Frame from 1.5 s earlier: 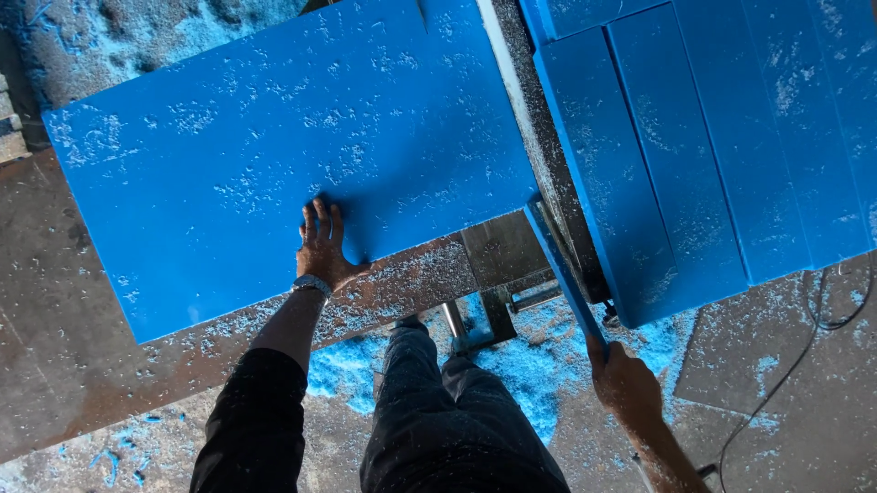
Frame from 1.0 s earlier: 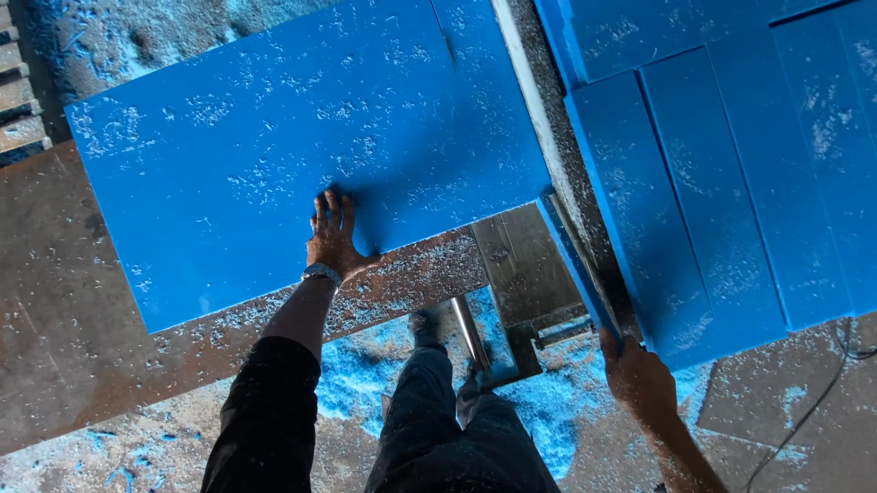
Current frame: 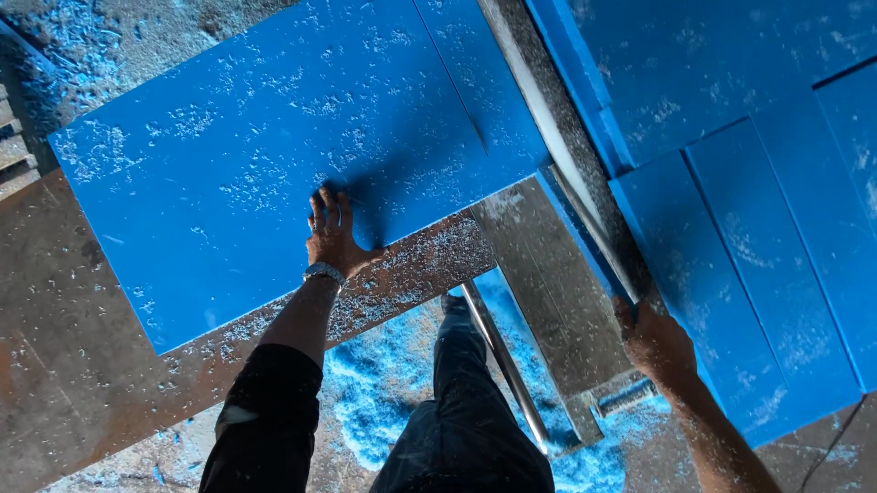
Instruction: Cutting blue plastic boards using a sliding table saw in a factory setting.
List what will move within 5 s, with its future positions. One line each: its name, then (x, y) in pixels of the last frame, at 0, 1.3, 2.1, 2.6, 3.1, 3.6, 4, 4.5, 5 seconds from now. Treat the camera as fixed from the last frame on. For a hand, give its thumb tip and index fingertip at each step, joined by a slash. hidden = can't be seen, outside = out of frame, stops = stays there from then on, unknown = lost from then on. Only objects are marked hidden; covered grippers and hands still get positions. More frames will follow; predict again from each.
large blue plastic board: (281, 164) (224, 73) (229, 80) (232, 70) (232, 70) (232, 70) (232, 70) (267, 86) (265, 114)
thin blue push stick: (585, 242) (482, 81) (314, 2) stops
cut blue plastic strip: (482, 75) outside outside outside outside (597, 15) (678, 36) stops
rusty metal sliding saw table: (103, 349) outside outside outside outside outside outside outside outside
left hand: (386, 251)/(341, 190) (348, 179)/(299, 125) (339, 171)/(281, 126) (342, 176)/(281, 131) (346, 171)/(283, 124) (344, 166)/(280, 119) (312, 145)/(270, 104) (219, 197)/(162, 205) (192, 236)/(112, 248)
right hand: (616, 308)/(638, 330) (520, 193)/(534, 214) (413, 4)/outside outside outside outside outside (405, 72)/(465, 39) (414, 103)/(478, 60)

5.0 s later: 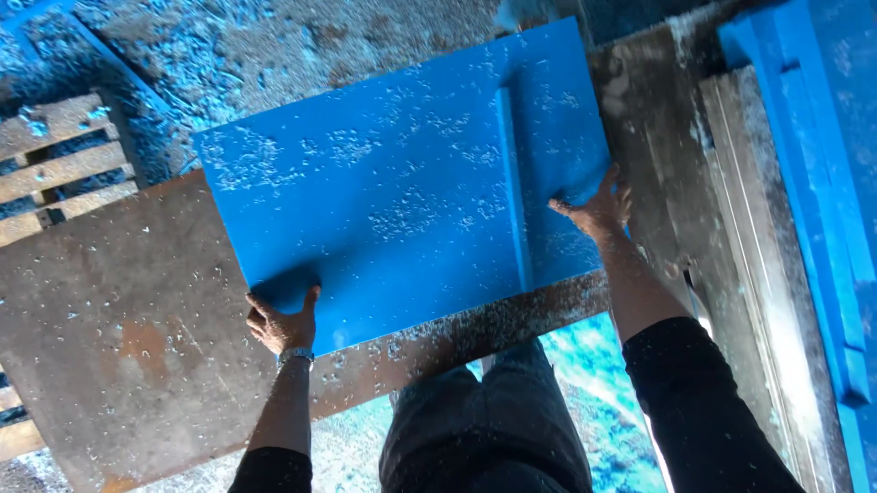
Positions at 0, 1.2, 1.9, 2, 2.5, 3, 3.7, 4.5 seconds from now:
large blue plastic board: (411, 192) (444, 304) (483, 414) (487, 420) (503, 417) (475, 408) (461, 417) (506, 380)
rusty metal sliding saw table: (199, 329) outside outside outside outside outside outside outside
left hand: (320, 290)/(250, 293) (328, 400)/(262, 401) (359, 491)/outside (362, 492)/outside (372, 485)/(339, 490) (430, 480)/(391, 476) outside/(439, 484) (373, 404)/(325, 406)
right hand: (553, 195)/(623, 160) (556, 404)/(592, 365) outside/(641, 471) outside/(646, 480) outside/(662, 484) (685, 379)/(714, 358) outside (675, 454)/(676, 479)

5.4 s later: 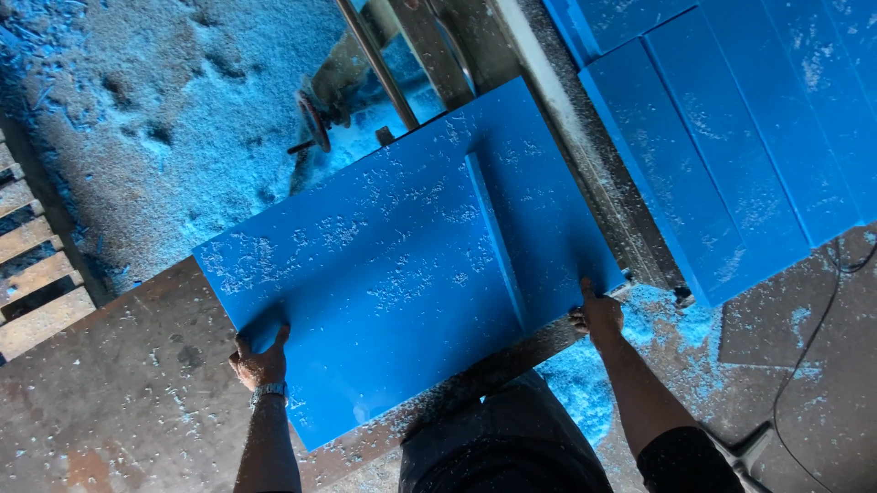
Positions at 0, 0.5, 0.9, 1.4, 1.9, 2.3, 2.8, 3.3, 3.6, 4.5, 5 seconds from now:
large blue plastic board: (411, 263) (405, 261) (420, 253) (399, 230) (393, 234) (392, 233) (388, 245) (389, 242) (389, 239) (381, 218) (375, 204)
thin blue push stick: (496, 244) (496, 244) (504, 221) (571, 274) (654, 359) (655, 356) (651, 362) (649, 358) (647, 356) (645, 329) (643, 309)
rusty metal sliding saw table: (158, 418) (158, 418) (158, 418) (147, 404) (189, 446) (183, 451) (157, 458) (161, 453) (166, 448) (162, 431) (159, 402)
left hand: (290, 330)/(238, 337) (288, 328)/(234, 337) (374, 310)/(330, 302) (440, 350)/(408, 296) (440, 355)/(395, 305) (440, 359)/(392, 310) (433, 363)/(389, 315) (432, 361)/(389, 314) (428, 358)/(387, 311) (424, 341)/(382, 288) (417, 324)/(372, 269)
right hand: (580, 289)/(582, 312) (573, 280)/(583, 310) (514, 297)/(538, 278) (602, 347)/(599, 346) (690, 437)/(706, 444) (688, 433)/(706, 441) (685, 441)/(705, 452) (685, 439)/(703, 451) (684, 435)/(703, 447) (682, 406)/(701, 417) (679, 382)/(698, 393)

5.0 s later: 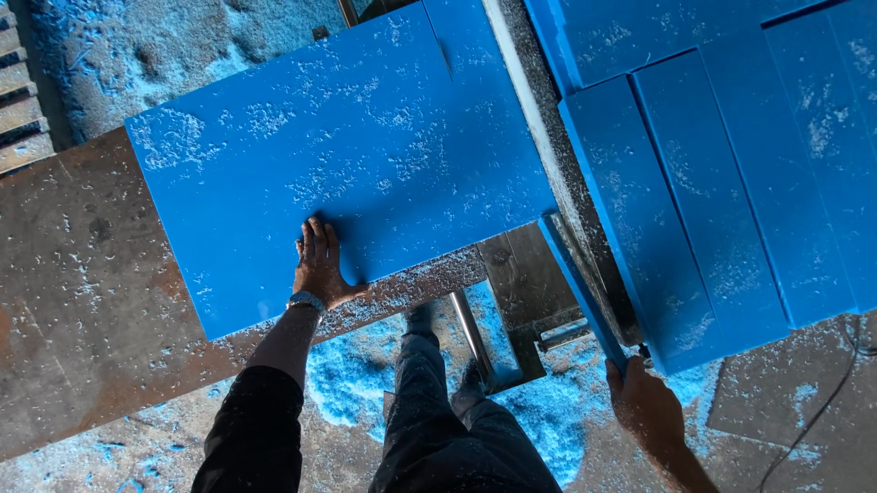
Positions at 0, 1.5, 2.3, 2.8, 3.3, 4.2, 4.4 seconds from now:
large blue plastic board: (340, 162) (276, 91) (227, 44) (213, 27) (216, 26) (215, 33) (206, 35)
thin blue push stick: (584, 293) (545, 199) (485, 85) (301, 43) (303, 102) stops
cut blue plastic strip: hidden (454, 33) outside outside outside outside outside
rusty metal sliding saw table: (82, 301) (42, 189) outside outside outside outside outside
left hand: (368, 285)/(327, 224) (342, 223)/(292, 154) (285, 175)/(230, 115) (277, 155)/(221, 102) (285, 103)/(249, 36) (292, 103)/(253, 45) (288, 109)/(245, 55)
right hand: (609, 369)/(628, 383) (572, 277)/(595, 290) (522, 174)/(547, 191) (348, 158)/(356, 146) outside outside outside

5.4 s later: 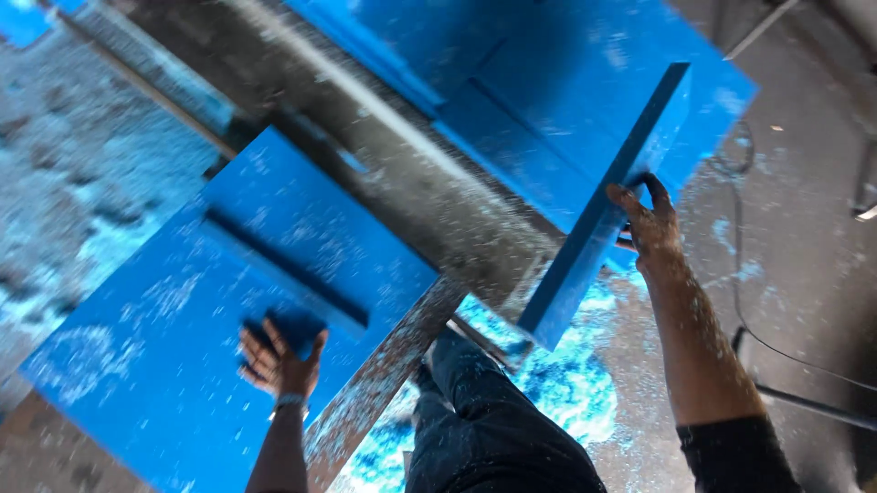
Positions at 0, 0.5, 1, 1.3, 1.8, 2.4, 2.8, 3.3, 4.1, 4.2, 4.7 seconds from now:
large blue plastic board: (230, 329) (240, 348) (257, 338) (257, 338) (257, 338) (257, 338) (257, 338) (257, 338) (257, 338) (257, 338) (266, 313)
cut blue plastic strip: (607, 205) (683, 177) (653, 171) (645, 183) (667, 176) (647, 174) (635, 163) (625, 141) (559, 99) stops
rusty metal sliding saw table: (48, 452) (69, 492) outside stops
left hand: (323, 333)/(264, 318) (329, 374)/(265, 367) (331, 379)/(315, 372) (536, 276)/(512, 272) (570, 279)/(518, 248) (586, 293)/(538, 248) (574, 273)/(526, 230) (566, 251)/(517, 211) (342, 401)/(324, 390) (287, 428)/(253, 421) (201, 432)/(185, 453)
right hand: (613, 184)/(639, 175) (670, 149)/(721, 154) (665, 146)/(730, 141) (695, 144)/(718, 133) (711, 124)/(757, 103) (664, 124)/(710, 92) (658, 102)/(699, 76) (639, 95)/(675, 63) (490, 308)/(476, 289) (461, 307)/(460, 280) (428, 293)/(464, 269)

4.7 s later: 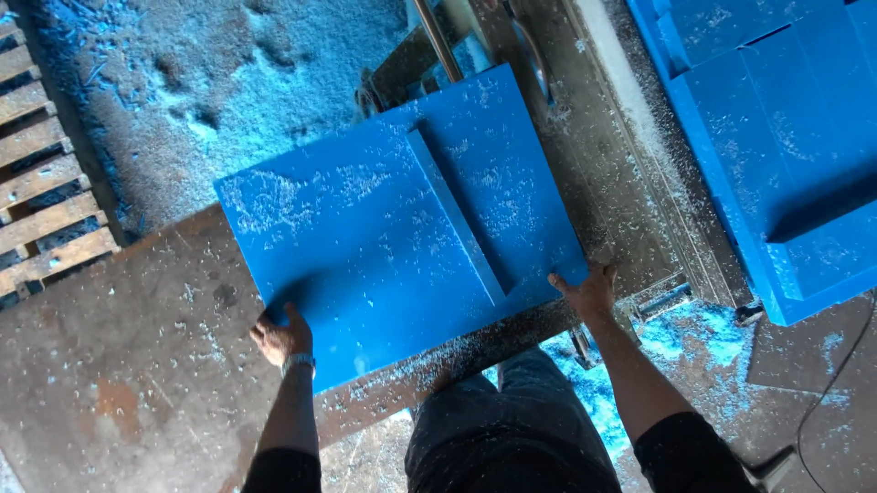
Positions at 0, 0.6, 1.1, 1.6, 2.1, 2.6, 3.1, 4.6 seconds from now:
large blue plastic board: (408, 226) (413, 229) (402, 237) (439, 234) (447, 189) (441, 171) (439, 171) (489, 196)
thin blue push stick: (456, 216) (456, 216) (456, 216) (456, 216) (456, 216) (456, 216) (456, 216) (699, 323)
rusty metal sliding saw table: (178, 367) (178, 367) (178, 367) (178, 367) (178, 367) (178, 367) (178, 367) (214, 348)
left hand: (289, 304)/(267, 316) (291, 303)/(281, 320) (289, 296)/(266, 309) (298, 283)/(279, 299) (323, 242)/(302, 257) (317, 225)/(297, 242) (320, 224)/(292, 242) (489, 304)/(449, 252)
right hand: (548, 271)/(586, 263) (565, 183)/(590, 177) (595, 176)/(615, 145) (592, 296)/(591, 327) (591, 260)/(602, 268) (598, 242)/(603, 251) (592, 237)/(600, 248) (707, 392)/(713, 392)

